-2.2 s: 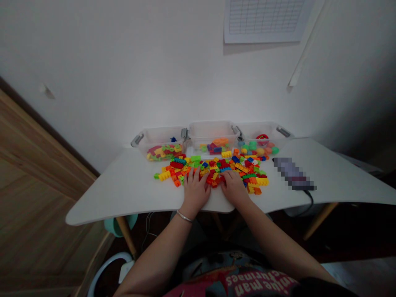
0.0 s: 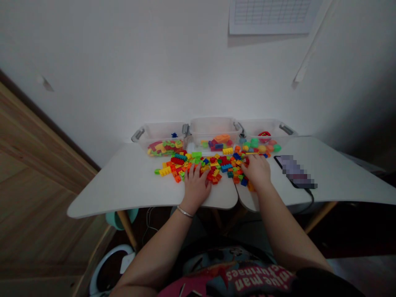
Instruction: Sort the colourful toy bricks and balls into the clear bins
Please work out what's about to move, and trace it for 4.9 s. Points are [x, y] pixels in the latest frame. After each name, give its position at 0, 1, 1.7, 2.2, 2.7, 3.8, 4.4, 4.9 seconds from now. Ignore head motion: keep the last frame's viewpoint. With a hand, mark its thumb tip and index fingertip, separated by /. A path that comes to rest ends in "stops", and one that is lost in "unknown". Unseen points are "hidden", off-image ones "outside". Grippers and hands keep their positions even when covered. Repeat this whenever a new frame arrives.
long yellow brick: hidden [217, 176] [220, 165] [231, 127] hidden hidden hidden hidden
small red brick: hidden hidden hidden hidden hidden [217, 160] [233, 123] hidden
right hand: [243, 163]/[244, 158] [219, 176]/[217, 174] [225, 166]/[224, 161] [234, 129]/[236, 125] [232, 133]/[233, 128] [217, 160]/[214, 158] [232, 125]/[234, 124] [229, 132]/[229, 130]

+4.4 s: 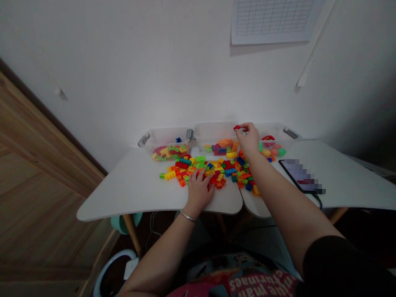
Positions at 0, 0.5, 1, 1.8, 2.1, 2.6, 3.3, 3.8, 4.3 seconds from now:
light blue brick: [230, 172] [230, 172] [230, 172] [231, 171] [228, 167] [212, 178] [214, 176] [234, 154] [237, 127]
left hand: [212, 184]/[213, 175] [212, 184]/[213, 175] [212, 184]/[214, 175] [212, 184]/[214, 176] [213, 182]/[212, 173] [210, 181]/[210, 175] [208, 182]/[208, 171] stops
right hand: [237, 129]/[239, 129] [234, 137]/[234, 135] [228, 164]/[229, 161] [228, 172]/[229, 169] [225, 171]/[226, 163] [214, 183]/[208, 173] [218, 180]/[216, 173] [235, 157]/[238, 155] [239, 131]/[242, 128]

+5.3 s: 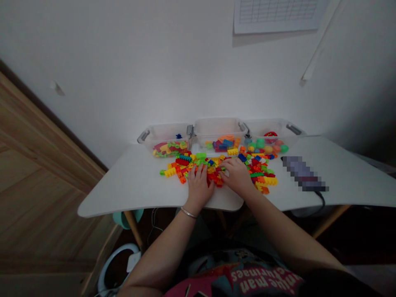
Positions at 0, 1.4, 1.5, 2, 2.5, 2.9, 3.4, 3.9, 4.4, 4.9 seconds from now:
small orange brick: hidden hidden hidden [206, 161] [199, 130] [202, 130] [202, 138] [202, 146] stops
left hand: [211, 180]/[207, 167] [220, 183]/[220, 175] [221, 182]/[221, 177] [209, 163]/[209, 159] [202, 131]/[200, 128] [204, 131]/[202, 130] [210, 152]/[208, 139] [212, 179]/[206, 164] stops
right hand: [221, 169]/[219, 167] [225, 181]/[221, 179] [225, 181]/[221, 180] [219, 188]/[220, 182] [218, 191]/[217, 184] [218, 191]/[217, 185] [220, 187]/[218, 184] [221, 185]/[217, 182] [224, 183]/[223, 183] [231, 177]/[232, 178]

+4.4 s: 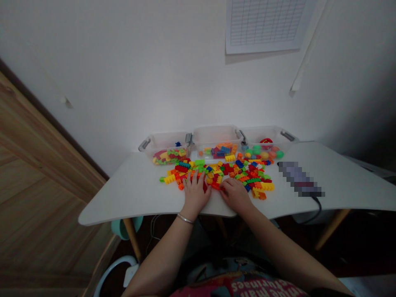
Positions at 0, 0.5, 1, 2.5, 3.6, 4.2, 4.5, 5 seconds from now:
orange brick: hidden [231, 182] [238, 135] hidden hidden hidden hidden hidden
light orange brick: hidden hidden hidden hidden [230, 152] [228, 135] [226, 139] hidden
right hand: [222, 189]/[220, 189] [228, 182]/[229, 184] [232, 137]/[235, 136] [212, 188]/[203, 184] [227, 154]/[226, 149] [227, 138]/[222, 134] [227, 139]/[222, 138] [219, 154]/[214, 151]

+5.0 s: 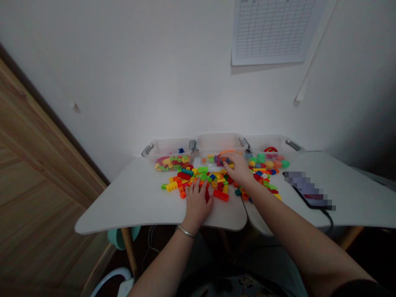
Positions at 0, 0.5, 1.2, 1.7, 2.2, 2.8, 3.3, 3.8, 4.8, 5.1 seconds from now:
long bright orange brick: [221, 196] [221, 196] [221, 195] [227, 182] [236, 141] [222, 156] [228, 156] stops
long red-orange brick: hidden hidden hidden hidden hidden [209, 184] [209, 184] [212, 185] [218, 183] [218, 184]
left hand: [210, 195]/[207, 181] [209, 194]/[206, 181] [210, 195]/[207, 182] [210, 196]/[207, 182] [209, 195]/[204, 181] [209, 194]/[202, 179] [210, 194]/[202, 179] [210, 194]/[205, 180] [186, 187]/[184, 179] [175, 188]/[177, 182]
right hand: [225, 162]/[219, 159] [220, 198]/[213, 192] [224, 198]/[220, 192] [230, 186]/[230, 182] [238, 145]/[240, 143] [226, 148]/[223, 146] [216, 186]/[213, 179] [216, 189]/[214, 182] [221, 188]/[222, 185] [221, 188]/[221, 183]

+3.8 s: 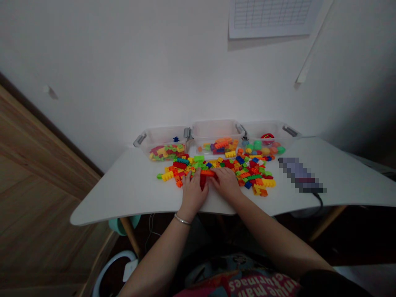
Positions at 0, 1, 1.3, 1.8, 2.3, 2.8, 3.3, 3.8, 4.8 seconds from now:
left hand: [205, 182]/[201, 169] [181, 177]/[178, 168] [170, 178]/[172, 172] [200, 180]/[203, 177] [201, 177]/[200, 178] [201, 178]/[200, 177] [201, 180]/[200, 177] [165, 145]/[163, 140] [161, 140]/[158, 137]
right hand: [212, 177]/[210, 170] [217, 176]/[217, 173] [216, 176]/[216, 172] [217, 176]/[217, 171] [217, 177]/[216, 172] [217, 178]/[217, 176] [205, 192]/[206, 181] [206, 189]/[206, 181] [206, 188]/[206, 181]

